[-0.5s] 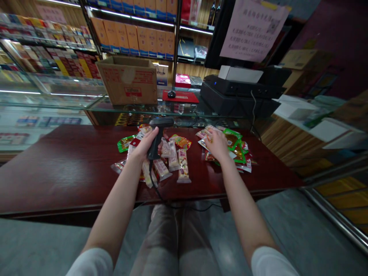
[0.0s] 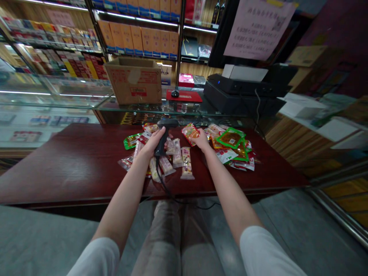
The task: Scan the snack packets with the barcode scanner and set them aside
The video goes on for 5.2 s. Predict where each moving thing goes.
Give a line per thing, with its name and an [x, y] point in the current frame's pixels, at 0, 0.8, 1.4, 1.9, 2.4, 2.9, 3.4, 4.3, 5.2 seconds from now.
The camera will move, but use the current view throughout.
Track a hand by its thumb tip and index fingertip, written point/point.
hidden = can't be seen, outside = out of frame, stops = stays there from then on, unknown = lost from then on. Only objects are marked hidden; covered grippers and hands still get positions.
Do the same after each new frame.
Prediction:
black barcode scanner: [164, 133] [177, 138] [179, 139] [179, 139] [160, 133] [157, 133] [161, 135] [174, 142] [167, 136]
orange snack packet: [191, 134] [214, 133] [222, 135] [221, 135] [234, 136] [231, 138] stops
clear-wrapped nougat bar: [187, 163] [187, 163] [187, 163] [187, 163] [187, 163] [190, 164] [195, 140] [193, 141] [210, 128]
left hand: [166, 126]/[172, 134] [180, 130]/[186, 141] [183, 134]/[186, 145] [183, 133]/[184, 144] [163, 122]/[170, 132] [157, 125]/[168, 133] [161, 128]/[171, 139] [176, 136]/[178, 148] [166, 129]/[175, 140]
right hand: [189, 139]/[194, 133] [213, 135]/[212, 134] [218, 135]/[209, 136] [217, 134]/[210, 135] [240, 135]/[242, 132] [184, 161]/[191, 154] [198, 139]/[195, 134] [195, 141]/[193, 134] [207, 129]/[209, 126]

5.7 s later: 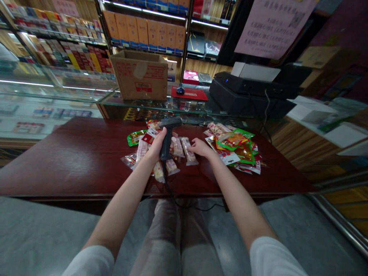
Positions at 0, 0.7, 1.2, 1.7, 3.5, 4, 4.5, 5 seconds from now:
black barcode scanner: [168, 133] [174, 137] [176, 139] [162, 131] [176, 138] [161, 131] [157, 129] [150, 126]
clear-wrapped nougat bar: [189, 151] [199, 136] [201, 135] [225, 128] stops
clear-wrapped nougat bar: [177, 147] [177, 147] [177, 147] [177, 147] [218, 134] [235, 126] [237, 132] [237, 132]
left hand: [165, 125]/[176, 136] [176, 131]/[179, 141] [178, 134]/[178, 142] [160, 122]/[171, 133] [176, 133]/[182, 141] [160, 124]/[167, 133] [156, 122]/[165, 131] [148, 119]/[158, 128]
right hand: [186, 149]/[188, 143] [201, 143]/[203, 138] [203, 142]/[205, 136] [223, 127]/[229, 126] [221, 141]/[222, 134] [237, 129]/[239, 126] [199, 143]/[198, 136] [186, 158]/[189, 143]

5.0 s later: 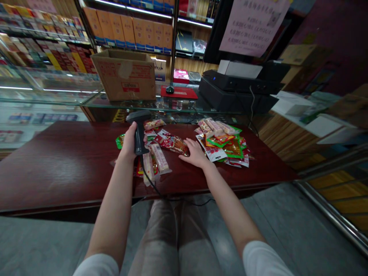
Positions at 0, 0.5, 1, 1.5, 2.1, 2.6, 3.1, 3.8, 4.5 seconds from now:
black barcode scanner: [139, 126] [148, 130] [166, 139] [160, 133] [134, 133] [147, 133] [155, 133] [169, 135] [161, 132]
red and clear snack pouch: [174, 143] [204, 126] [206, 126] [205, 126] [226, 111] [227, 125] [233, 127] stops
clear-wrapped nougat bar: [160, 159] [160, 159] [160, 159] [160, 159] [160, 159] [160, 159] [179, 160] [191, 133] [193, 129]
left hand: [136, 120]/[147, 128] [147, 124]/[158, 133] [168, 134]/[176, 143] [163, 130]/[165, 136] [138, 132]/[137, 135] [149, 133]/[148, 136] unknown
right hand: [178, 156]/[181, 141] [202, 137]/[199, 133] [204, 136]/[204, 132] [205, 136]/[204, 132] [223, 129]/[221, 122] [227, 130]/[234, 123] [177, 155]/[180, 147] [188, 140]/[192, 135] [192, 134]/[196, 130]

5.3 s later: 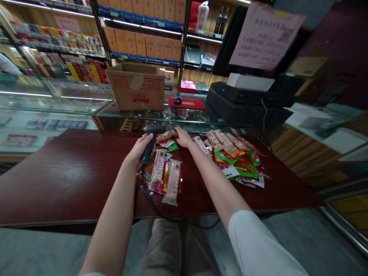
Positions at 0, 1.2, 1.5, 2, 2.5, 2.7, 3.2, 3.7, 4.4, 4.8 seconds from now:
black barcode scanner: [151, 139] [173, 149] [179, 152] [160, 141] [151, 139] [149, 138] [150, 139] [160, 142] [169, 145] [168, 146]
clear-wrapped nougat bar: [167, 135] [198, 143] [196, 143] [207, 139] [207, 143] stops
orange snack packet: hidden [163, 139] [163, 139] [163, 139] [163, 139] [162, 138] [172, 144] [194, 140] [195, 138] [202, 135]
left hand: [156, 133]/[155, 141] [177, 146]/[180, 154] [184, 151]/[182, 157] [164, 135]/[163, 144] [157, 132]/[154, 141] [153, 131]/[152, 140] [155, 132]/[157, 140] [165, 137]/[166, 144] [172, 141]/[171, 149] [171, 141]/[173, 149]
right hand: [179, 139]/[176, 129] [205, 139]/[200, 146] [204, 139]/[198, 146] [209, 143]/[210, 140] [177, 142]/[177, 136] [166, 139]/[170, 133] [178, 148]/[180, 146] [192, 142]/[191, 142] [198, 142]/[192, 137] [200, 142]/[195, 137]

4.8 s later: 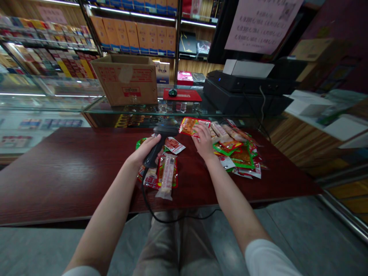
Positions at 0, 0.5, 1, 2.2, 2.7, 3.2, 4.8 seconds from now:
black barcode scanner: [160, 140] [158, 137] [156, 136] [153, 137] [156, 137] [159, 138] [166, 145]
orange snack packet: [194, 127] [188, 131] [209, 121] [232, 136] stops
white and red snack packet: [174, 145] [174, 145] [174, 145] [170, 143] [186, 134] [206, 123] [240, 129]
left hand: [163, 135]/[166, 143] [161, 132]/[163, 142] [158, 129]/[160, 141] [156, 128]/[159, 140] [157, 130]/[165, 140] [161, 133]/[168, 143] [168, 140]/[172, 149]
right hand: [195, 135]/[190, 130] [191, 140]/[187, 140] [214, 130]/[208, 124] [174, 149]/[176, 139] [185, 143]/[190, 133] [201, 130]/[202, 130] [244, 122]/[243, 121]

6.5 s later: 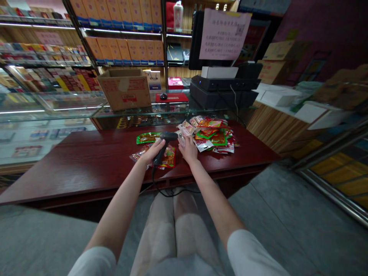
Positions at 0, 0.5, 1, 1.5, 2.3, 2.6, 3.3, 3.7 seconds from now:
black barcode scanner: [164, 143] [160, 141] [154, 139] [147, 138] [168, 140] [163, 142] [155, 131] [150, 133]
clear-wrapped nougat bar: [181, 139] [191, 118] hidden hidden hidden hidden hidden hidden
red-edged orange snack packet: [168, 157] [168, 157] [168, 156] [184, 132] [190, 131] [201, 120] stops
left hand: [167, 139]/[169, 145] [159, 138]/[165, 145] unknown
right hand: [180, 145]/[182, 136] [191, 118]/[191, 116] [172, 158]/[175, 148] [186, 133]/[188, 125] [195, 129]/[195, 125] [205, 118]/[210, 109] [172, 143]/[173, 137] [169, 147]/[171, 140]

